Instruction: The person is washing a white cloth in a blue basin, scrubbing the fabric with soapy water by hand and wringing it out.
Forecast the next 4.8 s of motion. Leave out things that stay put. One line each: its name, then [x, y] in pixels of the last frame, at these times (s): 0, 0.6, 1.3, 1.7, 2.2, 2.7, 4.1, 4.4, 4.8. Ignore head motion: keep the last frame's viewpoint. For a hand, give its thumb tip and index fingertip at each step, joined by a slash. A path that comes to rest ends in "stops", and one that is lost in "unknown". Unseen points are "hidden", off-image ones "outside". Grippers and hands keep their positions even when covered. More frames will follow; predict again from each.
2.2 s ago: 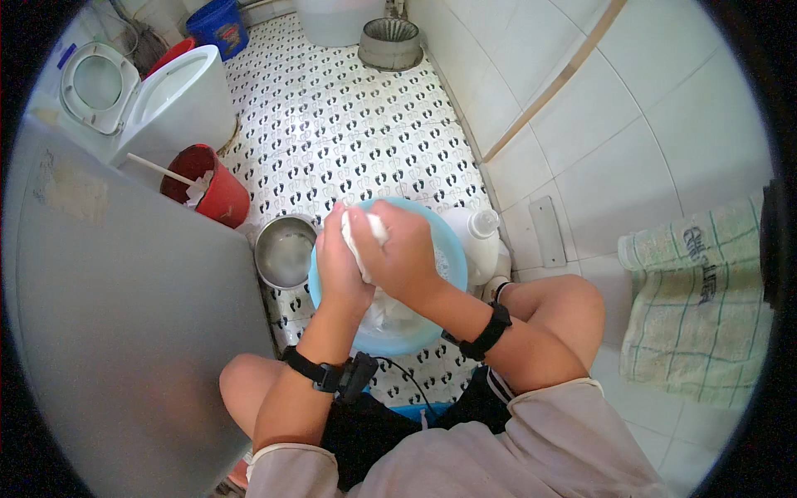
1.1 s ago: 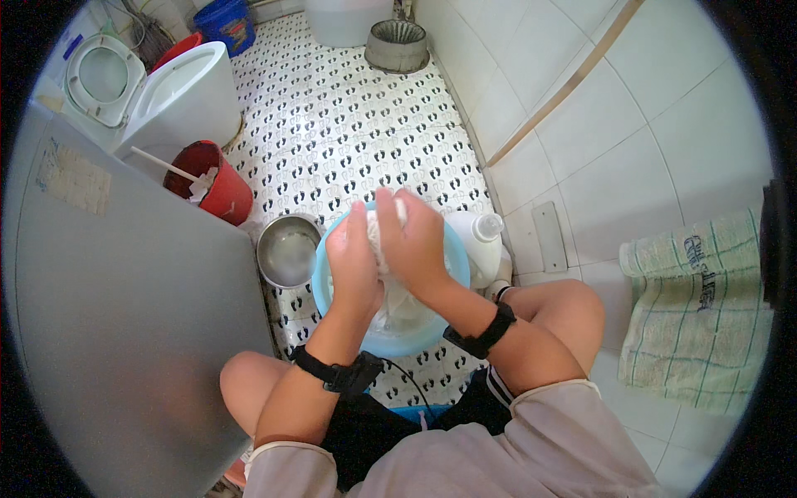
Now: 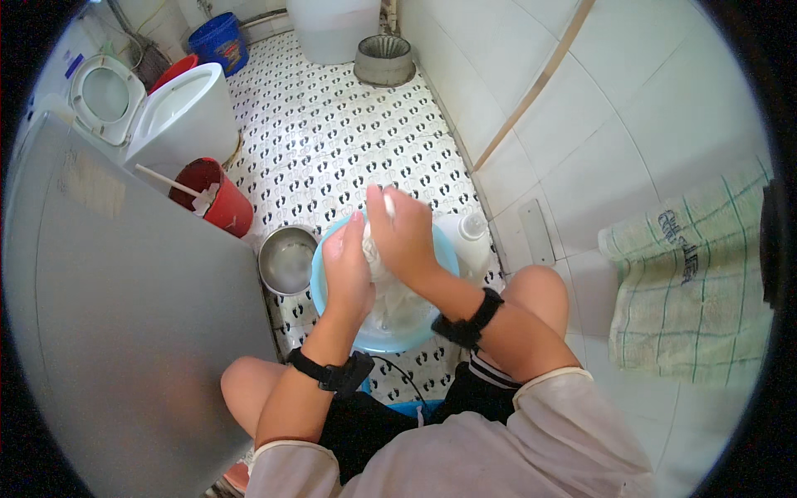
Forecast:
white cloth: [384, 284] [387, 278] [374, 276] [379, 276] [374, 285] [376, 301] [378, 299] [378, 296] [378, 282]
left hand: [351, 211]/[374, 216] [356, 223]/[372, 229] [348, 219]/[364, 228] [358, 200]/[373, 211] [345, 208]/[361, 220] [335, 227]/[354, 228] [341, 224]/[362, 226] [338, 227]/[353, 225] [352, 217]/[372, 223]
right hand: [363, 202]/[375, 218] [375, 202]/[385, 225] [362, 202]/[367, 226] [359, 213]/[363, 227] [354, 197]/[366, 222] [349, 224]/[360, 240] [347, 235]/[361, 244] [347, 232]/[360, 242] [360, 211]/[372, 226]

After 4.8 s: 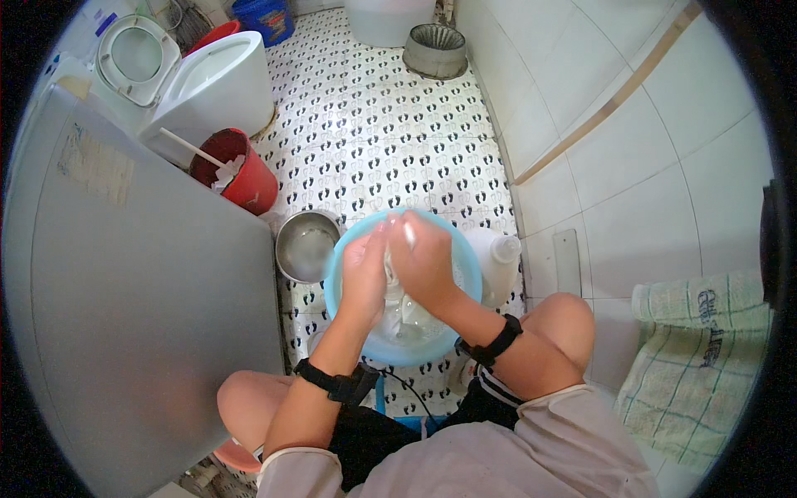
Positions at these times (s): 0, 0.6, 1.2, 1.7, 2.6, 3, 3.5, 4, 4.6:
white cloth: [396, 299] [401, 300] [399, 311] [396, 296] [398, 314] [405, 288] [399, 313] [405, 298] [411, 288]
left hand: [380, 224]/[400, 233] [375, 220]/[393, 223] [374, 216]/[397, 226] [372, 222]/[390, 221] [371, 220]/[391, 223] [377, 222]/[395, 223] [366, 222]/[383, 221] [376, 221]/[398, 234] [380, 224]/[397, 227]
right hand: [389, 221]/[400, 238] [385, 223]/[398, 234] [386, 230]/[401, 240] [385, 226]/[399, 236] [383, 232]/[397, 242] [393, 216]/[402, 225] [369, 239]/[380, 240] [392, 221]/[401, 234] [397, 222]/[408, 235]

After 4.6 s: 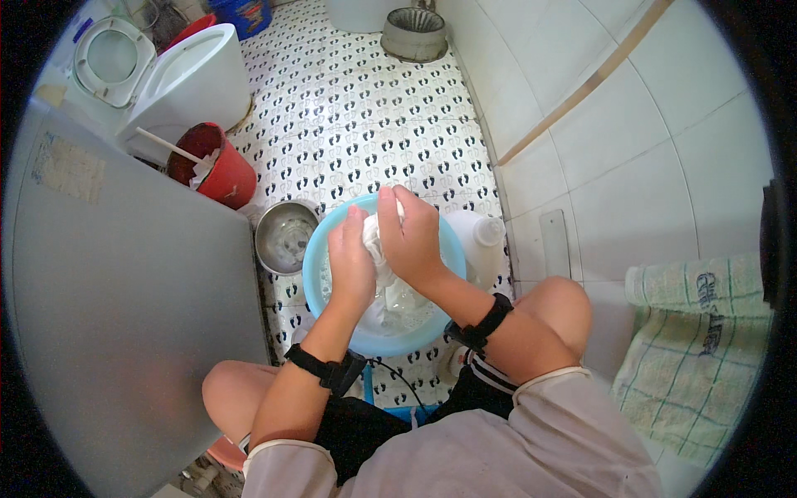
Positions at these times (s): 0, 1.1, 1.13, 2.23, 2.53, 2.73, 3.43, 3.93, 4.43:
white cloth: [386, 276] [380, 278] [381, 273] [379, 316] [378, 311] [373, 292] [369, 282] [374, 277] [368, 298]
left hand: [350, 211]/[369, 214] [342, 208]/[360, 215] [344, 207]/[362, 212] [321, 206]/[346, 212] [328, 206]/[351, 213] [331, 201]/[354, 220] [339, 197]/[364, 215] [341, 196]/[366, 213] [333, 196]/[356, 204]
right hand: [367, 208]/[379, 221] [365, 205]/[375, 218] [374, 193]/[382, 206] [325, 231]/[341, 237] [336, 214]/[355, 230] [348, 196]/[360, 214] [358, 195]/[370, 215] [363, 181]/[373, 202] [344, 207]/[359, 221]

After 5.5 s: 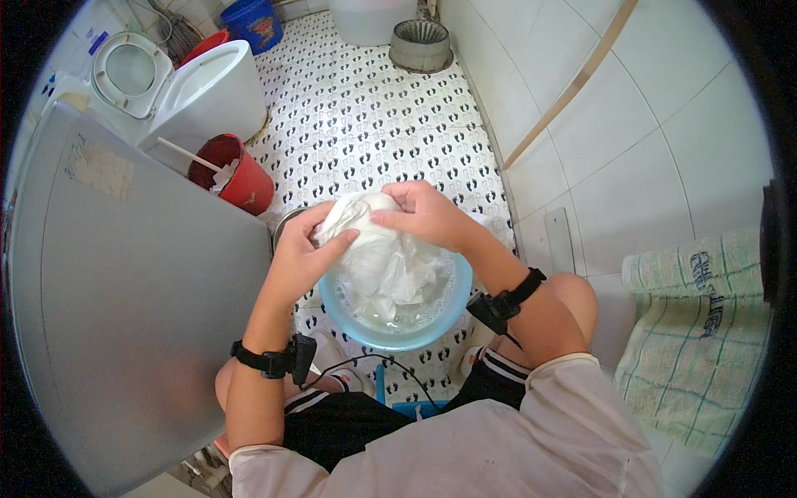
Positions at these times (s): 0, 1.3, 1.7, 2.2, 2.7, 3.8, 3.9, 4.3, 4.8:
left hand: [358, 234]/[354, 208] [344, 195]/[347, 194] [368, 229]/[366, 220] [347, 213]/[350, 214] [359, 228]/[359, 230] [359, 229]/[360, 230] [357, 221]/[360, 221] [351, 195]/[357, 200] [362, 233]/[354, 221]
right hand: [373, 225]/[365, 216] [381, 209]/[387, 207] [390, 186]/[381, 191] [397, 202]/[398, 195] [395, 225]/[400, 226] [393, 220]/[396, 217] [395, 213]/[399, 208] [389, 252]/[385, 226] [404, 202]/[395, 190]

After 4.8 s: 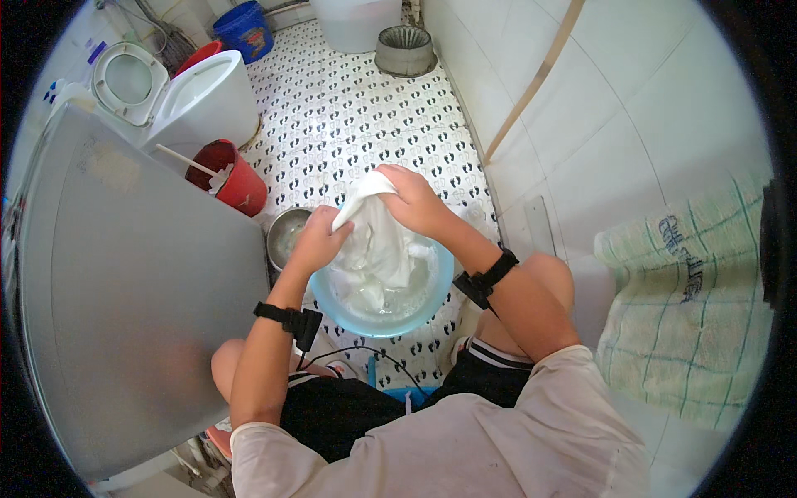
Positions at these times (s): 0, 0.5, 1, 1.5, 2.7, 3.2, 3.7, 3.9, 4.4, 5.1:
white cloth: [376, 243] [366, 220] [356, 234] [367, 253] [372, 265] [373, 258] [372, 250] [364, 268] [368, 268] [366, 281]
left hand: [347, 226]/[340, 216] [316, 199]/[320, 192] [324, 189]/[348, 200] [320, 180]/[346, 194] [325, 184]/[346, 186] [335, 177]/[360, 187] [339, 187]/[357, 201] [329, 188]/[347, 200] [325, 188]/[350, 196] [329, 195]/[353, 204]
right hand: [382, 194]/[374, 183] [375, 178]/[371, 172] [334, 230]/[351, 217] [355, 174]/[358, 194] [343, 187]/[353, 201] [355, 181]/[362, 197] [353, 180]/[360, 194] [337, 203]/[350, 213] [336, 193]/[350, 212] [336, 206]/[347, 216]

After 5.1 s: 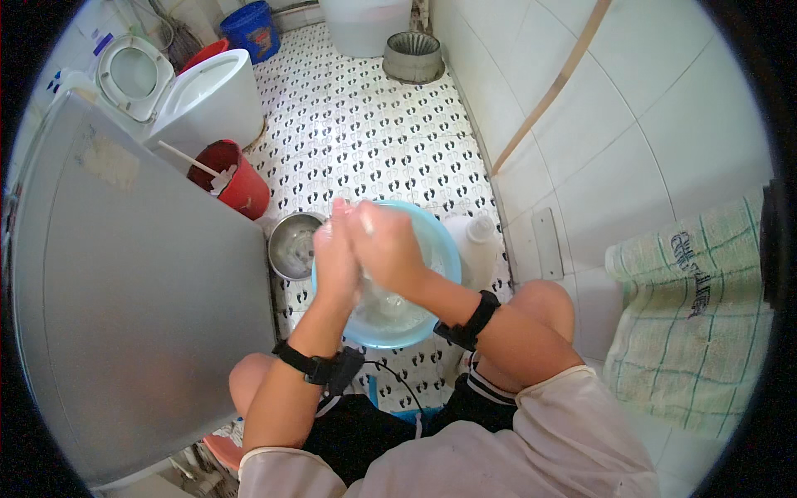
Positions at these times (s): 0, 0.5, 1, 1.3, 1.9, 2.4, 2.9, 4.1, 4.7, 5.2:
white cloth: [374, 293] [372, 292] [374, 276] [376, 276] [373, 290] [378, 274] [375, 280] [377, 277] stops
right hand: [346, 214]/[356, 225] [353, 208]/[365, 228] [355, 207]/[368, 230] [356, 207]/[369, 228] [349, 210]/[366, 228] [359, 208]/[372, 224] [351, 214]/[367, 229] [348, 231]/[359, 228] [362, 206]/[371, 214] [359, 202]/[367, 212]

